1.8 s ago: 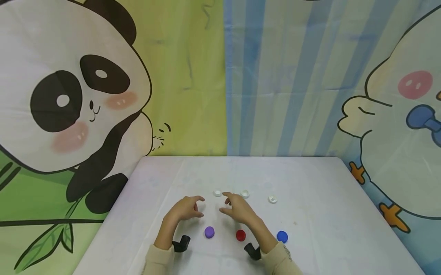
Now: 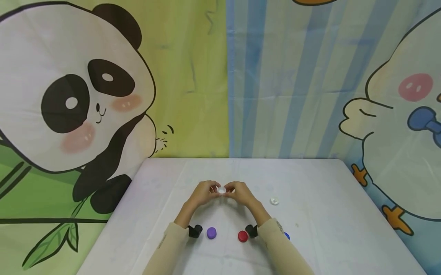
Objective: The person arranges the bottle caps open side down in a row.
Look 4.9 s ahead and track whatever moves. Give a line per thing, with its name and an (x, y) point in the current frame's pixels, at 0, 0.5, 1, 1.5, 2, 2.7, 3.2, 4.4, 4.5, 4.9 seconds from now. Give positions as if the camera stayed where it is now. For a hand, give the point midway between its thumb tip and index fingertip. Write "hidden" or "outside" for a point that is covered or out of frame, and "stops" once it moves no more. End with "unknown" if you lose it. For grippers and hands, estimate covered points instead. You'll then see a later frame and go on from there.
plain white bottle cap: (222, 190) (228, 185) (236, 198) (240, 214) (243, 216) (244, 214) stops
left hand: (219, 192) (225, 187) (233, 201) (237, 216) (238, 218) (237, 212) (238, 215) stops
right hand: (222, 193) (229, 188) (237, 201) (242, 216) (244, 219) (246, 217) stops

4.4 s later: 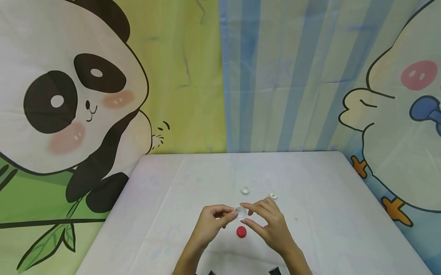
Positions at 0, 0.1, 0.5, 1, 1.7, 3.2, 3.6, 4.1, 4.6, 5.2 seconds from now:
plain white bottle cap: (240, 212) (240, 212) (241, 212) (238, 205) (242, 215) (242, 210) (231, 195) (222, 182) (219, 186) (217, 190)
left hand: (236, 215) (236, 215) (237, 215) (234, 210) (238, 218) (236, 212) (226, 198) (218, 185) (215, 188) (214, 192)
right hand: (241, 215) (241, 215) (241, 215) (243, 214) (244, 216) (243, 212) (233, 198) (222, 185) (219, 188) (218, 192)

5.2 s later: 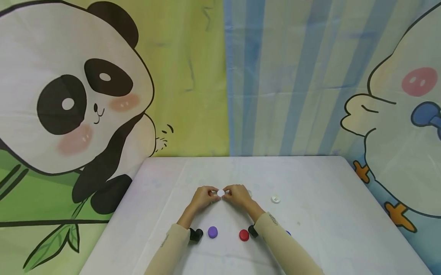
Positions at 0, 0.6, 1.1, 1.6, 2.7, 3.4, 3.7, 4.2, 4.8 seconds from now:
white bottle cap with blue logo: (249, 193) (249, 193) (249, 193) (248, 193) (251, 186) (257, 193) (258, 204) (258, 211) (258, 213)
left hand: (217, 195) (219, 190) (242, 187) (245, 194) (247, 188) (250, 195) (250, 207) (251, 215) (251, 216)
right hand: (221, 194) (226, 189) (242, 181) (249, 193) (250, 189) (256, 195) (257, 208) (259, 216) (259, 217)

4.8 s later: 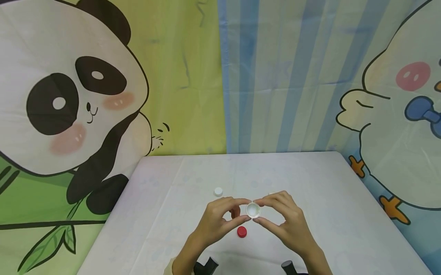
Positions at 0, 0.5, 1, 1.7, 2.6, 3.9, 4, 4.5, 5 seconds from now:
white bottle cap with blue logo: (253, 210) (254, 209) (253, 209) (251, 204) (246, 199) (250, 205) (250, 205) (249, 204) (249, 194)
left hand: (248, 213) (247, 209) (248, 212) (245, 208) (240, 202) (244, 207) (244, 207) (244, 207) (244, 196)
right hand: (255, 214) (256, 213) (255, 212) (255, 209) (252, 203) (251, 206) (250, 206) (250, 207) (250, 196)

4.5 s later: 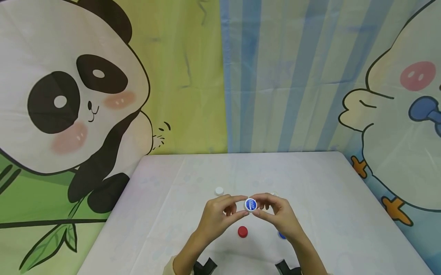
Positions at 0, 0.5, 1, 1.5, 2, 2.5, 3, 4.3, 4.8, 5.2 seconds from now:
white bottle cap with blue logo: (251, 205) (250, 194) (247, 184) (243, 191) (244, 194) (244, 194) hidden (244, 194) stops
white bottle cap: (273, 196) (273, 196) (273, 196) (273, 196) (273, 196) (273, 196) (273, 196) (275, 195) (279, 190) (280, 184)
left hand: (246, 207) (246, 196) (244, 187) (241, 192) (242, 195) (240, 195) (252, 187) (272, 197) (277, 191) (280, 186)
right hand: (252, 207) (251, 196) (247, 186) (243, 192) (244, 195) (247, 195) (270, 189) (277, 198) (280, 193) (284, 187)

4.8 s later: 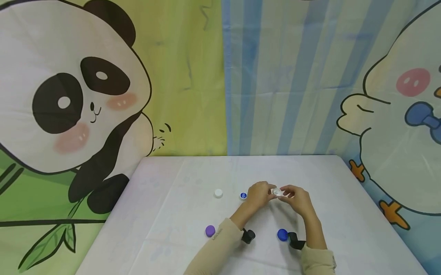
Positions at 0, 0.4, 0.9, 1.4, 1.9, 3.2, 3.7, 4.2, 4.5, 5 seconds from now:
white bottle cap: (278, 192) (279, 186) (276, 192) (269, 203) (267, 204) (270, 203) (268, 200) (267, 199) (268, 202) (268, 205)
left hand: (275, 193) (279, 188) (274, 194) (267, 205) (265, 206) (264, 206) (262, 202) (262, 201) (263, 204) (263, 205)
right hand: (279, 195) (283, 189) (279, 195) (271, 205) (269, 206) (270, 206) (271, 203) (270, 207) stops

